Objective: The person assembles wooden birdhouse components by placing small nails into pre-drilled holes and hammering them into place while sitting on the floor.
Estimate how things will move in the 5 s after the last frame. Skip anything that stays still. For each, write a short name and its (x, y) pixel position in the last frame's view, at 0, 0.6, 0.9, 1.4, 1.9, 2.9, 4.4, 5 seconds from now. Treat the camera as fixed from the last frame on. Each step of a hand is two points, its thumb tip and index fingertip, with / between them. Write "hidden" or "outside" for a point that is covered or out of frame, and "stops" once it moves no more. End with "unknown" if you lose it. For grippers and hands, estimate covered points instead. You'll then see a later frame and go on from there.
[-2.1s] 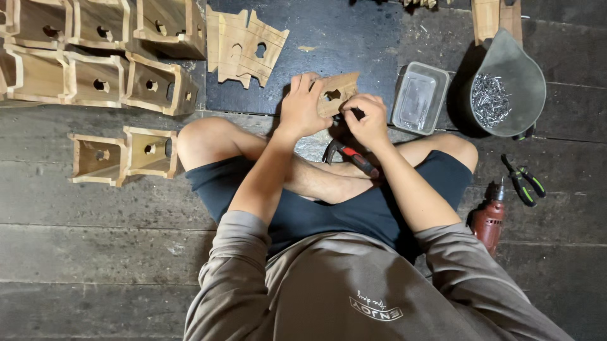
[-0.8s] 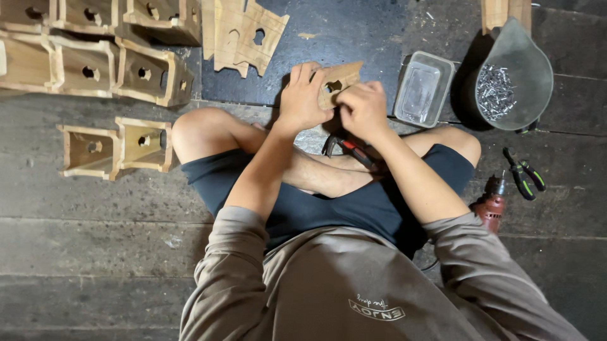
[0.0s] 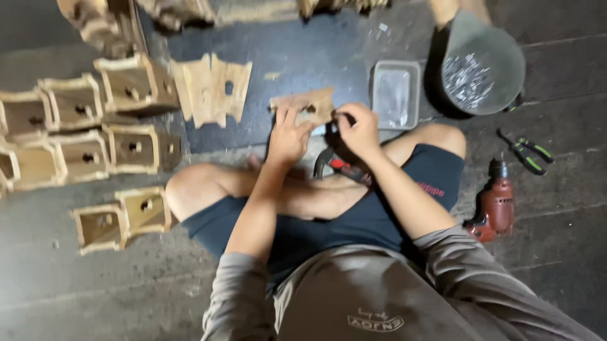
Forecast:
claw hammer with red and black handle: (339, 165) (339, 165) (339, 165) (339, 165) (339, 165) (345, 139) (353, 121) (340, 135)
left hand: (309, 129)/(316, 126) (307, 132)/(296, 105) (307, 131)/(296, 106) (304, 132)/(296, 107) (306, 131)/(297, 105) (308, 122)/(316, 117) (314, 129)/(306, 111) (313, 127)/(307, 102)
right hand: (340, 116)/(336, 113) (324, 119)/(321, 123) (323, 120)/(320, 124) (322, 124)/(317, 122) (323, 123)/(311, 119) (344, 152)/(346, 133) (355, 137)/(356, 121) (342, 149)/(342, 133)

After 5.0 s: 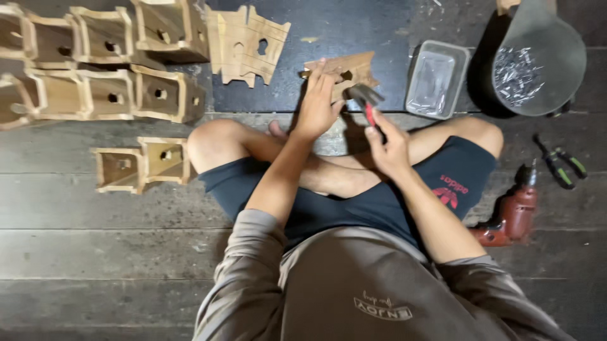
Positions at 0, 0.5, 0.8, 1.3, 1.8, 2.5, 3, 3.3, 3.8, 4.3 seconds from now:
tapered wooden box with keyhole cutouts: (341, 76) (341, 76) (337, 74) (345, 84) (352, 85) (335, 81) (345, 73) (364, 74) stops
claw hammer with red and black handle: (370, 114) (370, 112) (457, 146) (487, 192) (484, 206) hidden hidden hidden hidden hidden
left hand: (341, 103)/(341, 74) (339, 102)/(340, 73) (331, 87)/(299, 57) (327, 92)/(318, 70) (326, 89)/(319, 66) (348, 62)/(339, 32) (336, 111)/(323, 66) (348, 113)/(345, 69) stops
right hand: (370, 129)/(373, 112) (371, 127)/(372, 112) (447, 155)/(461, 143) (479, 203)/(491, 196) (483, 204)/(493, 198) (413, 105)/(419, 99) (440, 81)/(441, 78) (412, 93)/(400, 87) (359, 103)/(352, 95) (360, 102)/(351, 94)

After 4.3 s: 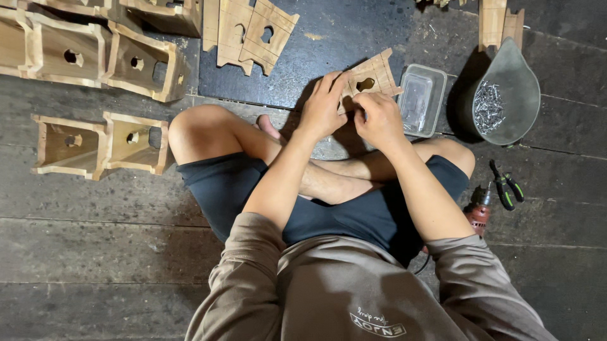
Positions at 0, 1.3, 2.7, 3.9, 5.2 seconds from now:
claw hammer with red and black handle: hidden (454, 222) (394, 126) (375, 124) (406, 149)
left hand: (342, 117)/(348, 77) (351, 104)/(352, 100) (348, 102)/(349, 92) (341, 112)/(347, 81) (343, 113)/(347, 80)
right hand: (359, 110)/(353, 100) (447, 218)/(474, 213) (386, 145)/(398, 125) (381, 134)/(377, 122) (392, 155)/(395, 152)

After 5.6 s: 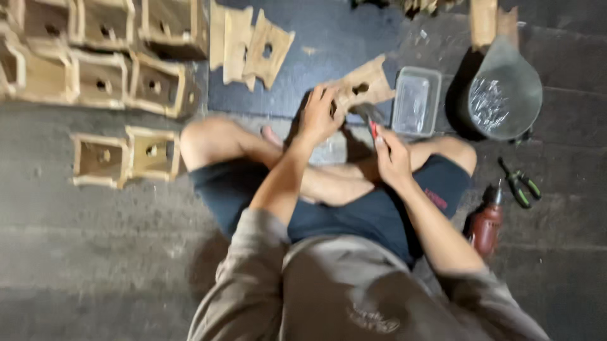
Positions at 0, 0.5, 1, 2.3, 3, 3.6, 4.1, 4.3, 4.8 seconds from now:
tapered wooden box with keyhole cutouts: (361, 88) (364, 84) (405, 157) outside (32, 119) stops
claw hammer with red and black handle: (374, 129) (484, 191) hidden hidden hidden hidden hidden hidden hidden
tapered wooden box with keyhole cutouts: (100, 159) (100, 159) (100, 159) (100, 159) (100, 159) (101, 121) (87, 126) stops
tapered wooden box with keyhole cutouts: (153, 152) (153, 152) (153, 152) (153, 152) (153, 152) (153, 152) (153, 152) (167, 141) (153, 120)
left hand: (340, 113)/(339, 93) (362, 109)/(354, 68) (375, 185)/(362, 113) outside (30, 182)/(47, 179) (99, 127)/(76, 139) (112, 170)/(98, 178) (174, 149)/(145, 149) (142, 129)/(133, 148)
right hand: (380, 137)/(376, 128) (476, 201)/(489, 192) (509, 189)/(514, 173) (277, 181)/(282, 145) (341, 161)/(349, 140) (330, 163)/(333, 146) (342, 164)/(344, 148) (343, 164)/(345, 148) (310, 224)/(311, 219)

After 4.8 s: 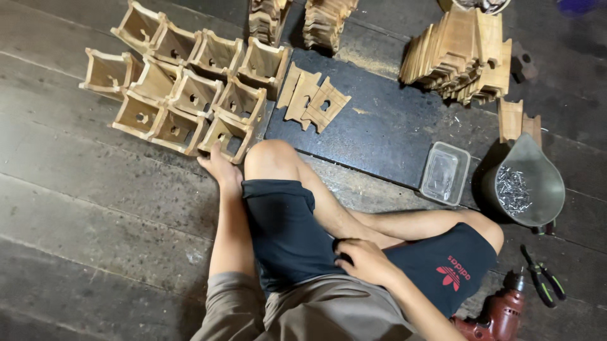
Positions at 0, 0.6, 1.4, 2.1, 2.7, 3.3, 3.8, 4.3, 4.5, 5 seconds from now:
tapered wooden box with keyhole cutouts: (226, 138) (219, 147) stops
plain yellowish wooden panel: hidden hidden hidden hidden hidden hidden (501, 58) (498, 63) (521, 78) (450, 140)
plain tan wooden panel: hidden hidden hidden hidden hidden hidden hidden hidden (532, 80) (459, 142)
left hand: (216, 143)/(198, 157) (226, 160)/(220, 167) (221, 164)/(217, 169) (225, 169)/(207, 162) (261, 176)/(246, 164) unknown
right hand: (337, 261)/(338, 257) (330, 265)/(325, 238) (339, 259)/(328, 240) (382, 228)/(386, 215) (505, 77)/(522, 61) (480, 38)/(483, 33) (481, 85)/(512, 54) (477, 87)/(515, 68) (507, 97)/(535, 91) (444, 173)/(468, 144)

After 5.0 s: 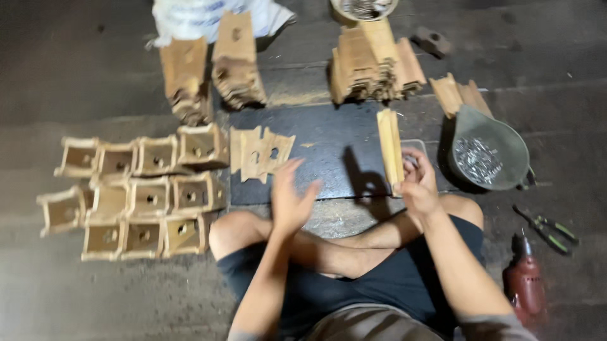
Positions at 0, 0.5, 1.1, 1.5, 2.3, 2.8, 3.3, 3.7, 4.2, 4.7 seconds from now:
flat wooden panel with keyhole and pencil lines: (275, 152) (274, 154) (309, 152) (344, 172) stops
plain yellowish wooden panel: (389, 150) (353, 142) (360, 134) stops
plain tan wooden panel: (396, 152) (359, 143) (354, 181) (360, 186) (345, 184) (350, 185) (355, 184) stops
left hand: (318, 181)/(302, 159) (294, 168)/(273, 155) (318, 177)/(310, 163) (339, 197)/(339, 179) (326, 188)/(317, 180) (338, 189)/(333, 170) (352, 186)/(346, 182) stops
right hand: (393, 185)/(405, 149) (360, 165)/(365, 142) (367, 187)/(365, 181) (363, 191)/(372, 160) (367, 182)/(366, 177) (368, 184)/(368, 179) (368, 184)/(368, 181) (369, 183)/(367, 177) (410, 184)/(408, 180) (410, 174)/(409, 172)

